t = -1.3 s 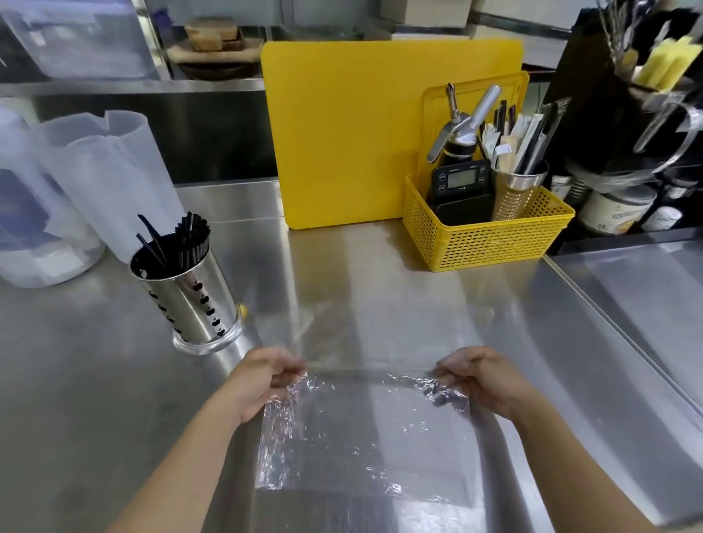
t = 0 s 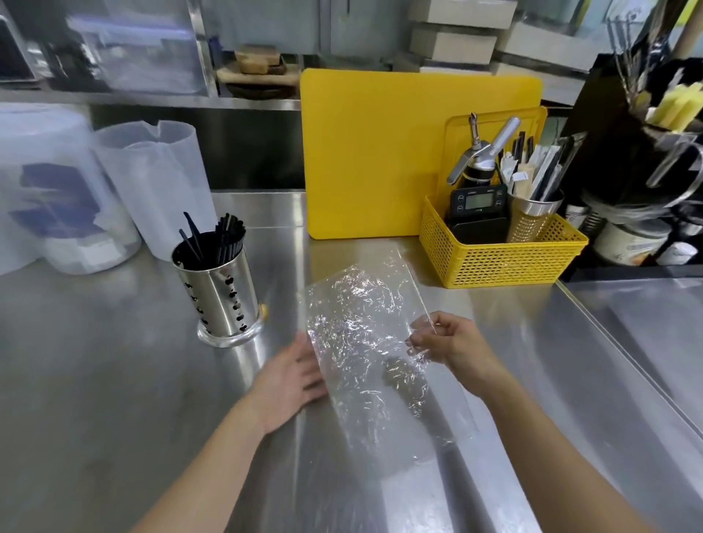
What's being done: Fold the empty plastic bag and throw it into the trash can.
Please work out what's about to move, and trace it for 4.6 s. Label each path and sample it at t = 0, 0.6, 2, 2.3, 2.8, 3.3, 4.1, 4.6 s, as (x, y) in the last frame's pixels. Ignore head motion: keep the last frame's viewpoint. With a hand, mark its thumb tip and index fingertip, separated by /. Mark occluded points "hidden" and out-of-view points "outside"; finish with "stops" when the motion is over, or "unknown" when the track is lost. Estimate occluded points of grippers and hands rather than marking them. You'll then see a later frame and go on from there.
clear plastic bag: (373, 357) (367, 377) (331, 403) (317, 411) (334, 436) (561, 505) outside outside
left hand: (315, 332)/(334, 350) (327, 362)/(326, 365) (292, 397)/(284, 353) (277, 412)/(280, 410) (291, 426)/(290, 429) (500, 489)/(502, 499) outside outside
right hand: (410, 340)/(412, 329) (416, 371)/(411, 362) (365, 402)/(360, 398) (351, 412)/(354, 411) (394, 451)/(400, 447) (632, 530)/(645, 530) outside outside

